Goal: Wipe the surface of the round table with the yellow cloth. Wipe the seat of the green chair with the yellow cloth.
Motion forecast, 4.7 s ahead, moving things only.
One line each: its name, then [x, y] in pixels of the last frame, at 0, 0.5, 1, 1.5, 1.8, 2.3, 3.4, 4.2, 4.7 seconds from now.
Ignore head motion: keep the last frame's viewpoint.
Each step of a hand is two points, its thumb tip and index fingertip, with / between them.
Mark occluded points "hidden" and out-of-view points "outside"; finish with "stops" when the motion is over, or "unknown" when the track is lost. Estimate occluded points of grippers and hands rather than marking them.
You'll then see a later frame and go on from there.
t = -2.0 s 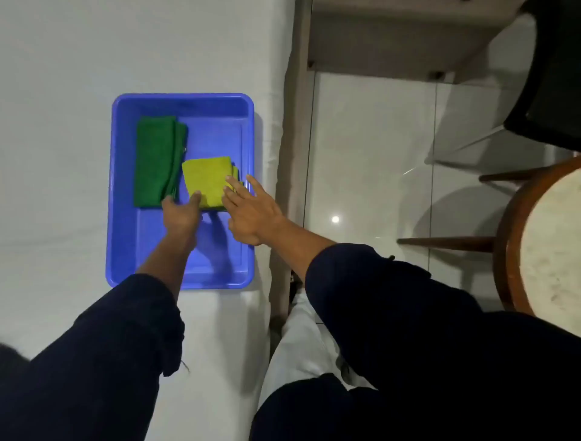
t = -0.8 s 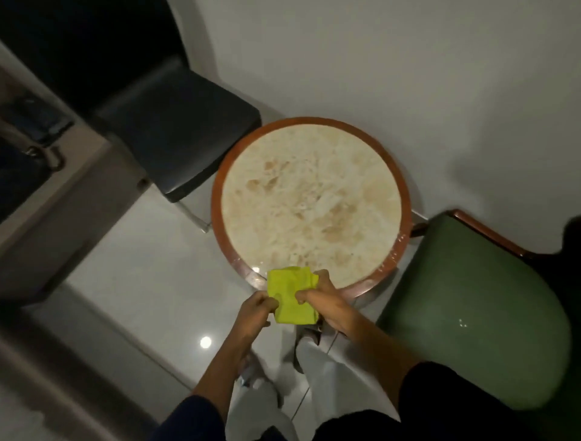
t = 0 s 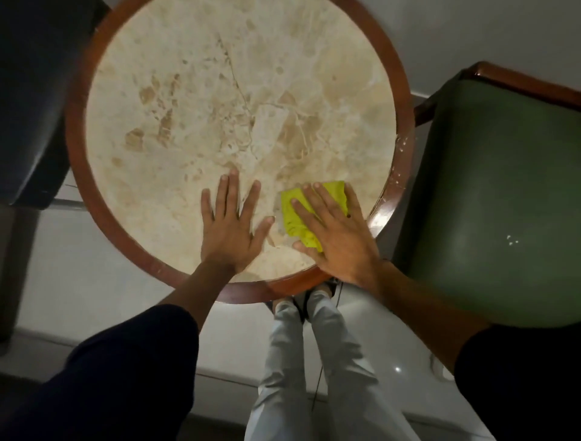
yellow cloth: [313, 211] [342, 214] [413, 158] [397, 179] [411, 107] [394, 174] [344, 231] outside [561, 249]
left hand: [269, 220]/[252, 183] [268, 215]/[255, 178] [262, 218]/[248, 181] [263, 219]/[248, 180] [263, 219]/[247, 182] [262, 219]/[246, 181] [279, 221]/[278, 203] [458, 260]/[450, 219] [453, 258]/[448, 220]
right hand: [298, 241]/[299, 200] [316, 229]/[329, 196] [389, 164]/[409, 143] [365, 188]/[384, 162] [384, 113]/[403, 90] [367, 183]/[383, 162] [344, 226]/[370, 227] [555, 232]/[577, 192] [558, 277]/[536, 245]

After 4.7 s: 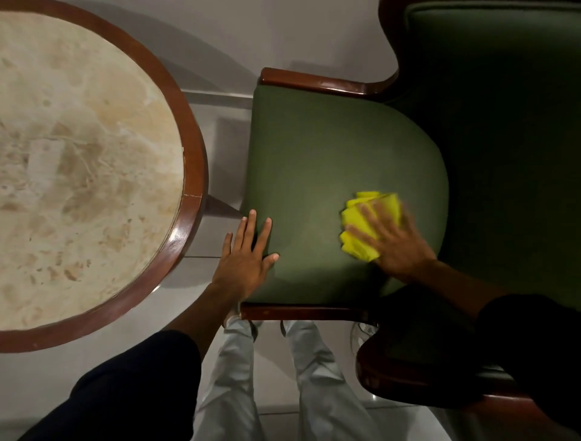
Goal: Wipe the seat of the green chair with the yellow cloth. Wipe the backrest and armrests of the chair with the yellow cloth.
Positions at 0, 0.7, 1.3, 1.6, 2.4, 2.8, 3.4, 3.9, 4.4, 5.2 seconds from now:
yellow cloth: [370, 225] [310, 242] [422, 229] [370, 228] outside outside outside outside outside outside
left hand: [275, 252]/[264, 218] [260, 252]/[248, 224] [309, 253]/[303, 221] [373, 235]/[343, 216] outside outside outside outside outside outside
right hand: [372, 251]/[352, 225] [308, 275]/[290, 237] [395, 220]/[415, 211] [400, 205]/[374, 207] outside outside outside outside outside outside

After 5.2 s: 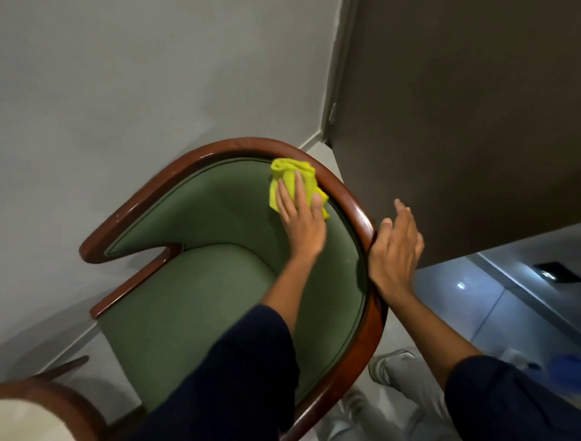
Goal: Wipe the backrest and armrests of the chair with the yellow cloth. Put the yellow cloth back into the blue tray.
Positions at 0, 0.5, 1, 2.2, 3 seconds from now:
yellow cloth: [297, 186] [340, 260] [296, 190] outside hidden
left hand: [317, 197]/[297, 177] [359, 274]/[357, 249] [308, 183]/[288, 162] outside unknown
right hand: [389, 220]/[397, 199] [390, 222]/[401, 202] [388, 220]/[399, 200] outside unknown

